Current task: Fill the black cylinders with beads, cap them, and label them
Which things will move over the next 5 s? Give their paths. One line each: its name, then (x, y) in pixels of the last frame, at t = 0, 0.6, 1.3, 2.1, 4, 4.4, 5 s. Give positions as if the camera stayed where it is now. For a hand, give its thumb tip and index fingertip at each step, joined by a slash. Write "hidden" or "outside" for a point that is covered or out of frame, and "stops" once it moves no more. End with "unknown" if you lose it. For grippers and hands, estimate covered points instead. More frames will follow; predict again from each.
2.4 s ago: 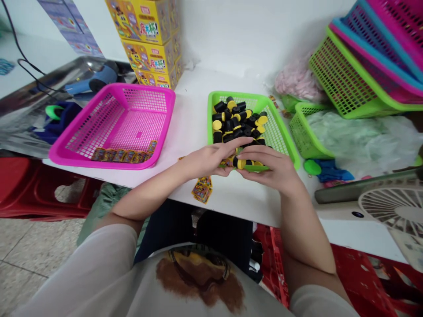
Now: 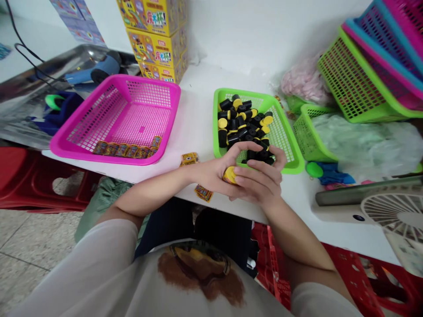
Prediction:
black cylinder with yellow cap: (231, 174) (233, 175) (176, 141) hidden (148, 141) stops
black cylinder with yellow cap: hidden hidden hidden (250, 153) hidden (256, 142) (253, 147)
left hand: (249, 201)/(262, 156) (256, 194)/(261, 155) (186, 148)/(184, 142) (163, 123)/(158, 125) (232, 147)/(248, 129) (231, 145)/(246, 124) (243, 155)/(239, 116)
right hand: (226, 194)/(228, 181) (239, 183)/(232, 181) (252, 150)/(250, 142) (244, 157)/(249, 153) unknown

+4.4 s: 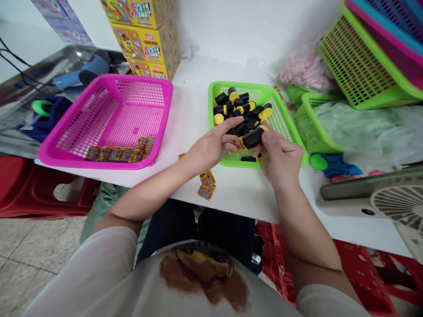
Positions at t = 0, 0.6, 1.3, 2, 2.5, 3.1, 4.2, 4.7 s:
black cylinder with yellow cap: (254, 137) (252, 143) (247, 144) (240, 153) (228, 159) (237, 158) hidden (132, 142)
black cylinder with yellow cap: hidden hidden hidden hidden hidden hidden (261, 149) (269, 140)
yellow printed label sleeve: (238, 144) (234, 146) (236, 146) (238, 157) (234, 159) (230, 161) hidden (132, 143)
left hand: (228, 142)/(243, 119) (241, 152)/(234, 111) (238, 154)/(248, 137) (251, 167)/(240, 127) (245, 168)/(240, 133) (245, 172)/(245, 148) (147, 125)/(149, 113) (194, 205)/(209, 197)
right hand: (262, 134)/(248, 150) (245, 154)/(249, 132) (246, 149)/(245, 139) (229, 165)/(240, 145) (225, 170)/(221, 161) (225, 167)/(230, 158) (250, 157)/(258, 150) (260, 149)/(269, 145)

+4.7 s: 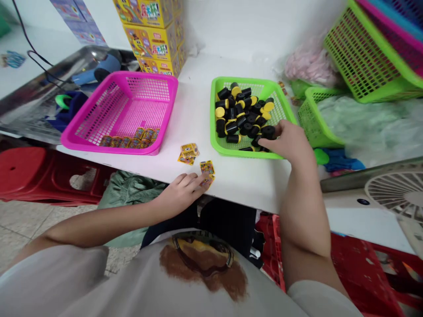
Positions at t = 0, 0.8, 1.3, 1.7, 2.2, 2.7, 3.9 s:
black cylinder with yellow cap: (268, 133) (270, 113) (257, 125) (245, 135) (240, 139) (229, 128) (219, 152)
yellow printed label sleeve: (207, 180) (241, 129) (236, 133) (236, 139) (227, 143) (223, 130) hidden
left hand: (194, 192)/(209, 185) (244, 130)/(241, 126) (229, 133)/(234, 139) (235, 145)/(247, 134) (233, 152)/(235, 141) (233, 144)/(224, 112) (235, 172)/(241, 132)
right hand: (260, 142)/(269, 137) (263, 120)/(267, 108) (265, 134)/(261, 126) (242, 148)/(244, 134) (237, 149)/(240, 136) (233, 149)/(236, 128) (221, 171)/(214, 161)

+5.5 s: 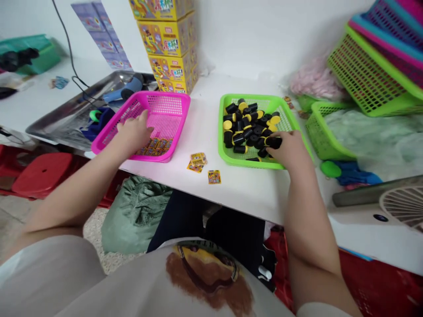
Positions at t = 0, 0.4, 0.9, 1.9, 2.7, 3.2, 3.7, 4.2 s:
black cylinder with yellow cap: (274, 142) (273, 146) (277, 137) (263, 139) (254, 144) (246, 148) stops
yellow printed label sleeve: (214, 177) (217, 177) (215, 179) (242, 150) (237, 150) (234, 150) (238, 152) (239, 150)
right hand: (267, 149)/(269, 137) (267, 149)/(270, 143) (270, 141)/(274, 129) (269, 136)/(276, 146) (245, 154)/(260, 153) (243, 156)/(247, 142) (243, 158)/(247, 147) (239, 151)/(248, 148)

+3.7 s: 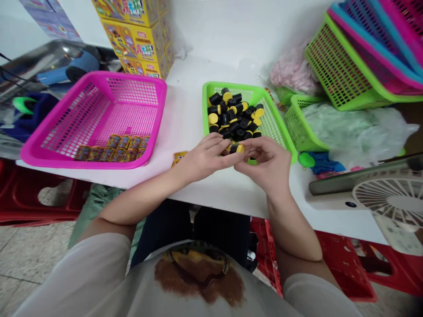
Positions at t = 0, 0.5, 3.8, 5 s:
black cylinder with yellow cap: (237, 150) (237, 150) (220, 166) (172, 145)
left hand: (229, 157)/(241, 155) (230, 158)/(237, 154) (234, 189)/(236, 139) (179, 154)/(175, 145)
right hand: (234, 158)/(237, 147) (230, 152)/(238, 147) (217, 181)/(211, 170) (232, 149)/(240, 136)

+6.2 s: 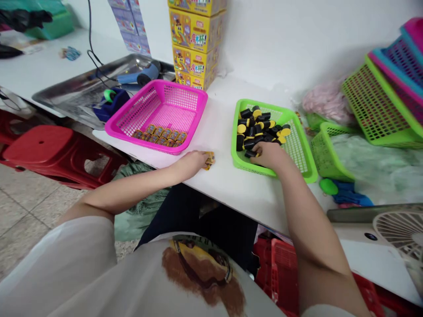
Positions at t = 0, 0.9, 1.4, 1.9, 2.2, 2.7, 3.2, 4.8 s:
black cylinder with yellow cap: (251, 153) (291, 136) (280, 143) (267, 152) (265, 149) (259, 150) (250, 156) hidden
yellow printed label sleeve: (209, 158) (263, 140) (255, 152) (253, 152) (255, 151) (255, 152) (247, 156) hidden
left hand: (207, 163)/(209, 163) (263, 142)/(261, 142) (257, 158)/(264, 134) (255, 165)/(261, 121) (258, 161)/(267, 134) (261, 166)/(258, 130) (258, 174)/(265, 140) unknown
right hand: (253, 159)/(252, 152) (280, 142)/(288, 133) (279, 148)/(278, 141) (258, 164)/(262, 151) (263, 151)/(266, 161) (246, 162)/(259, 146) (241, 167)/(244, 157) (258, 166)/(262, 163)

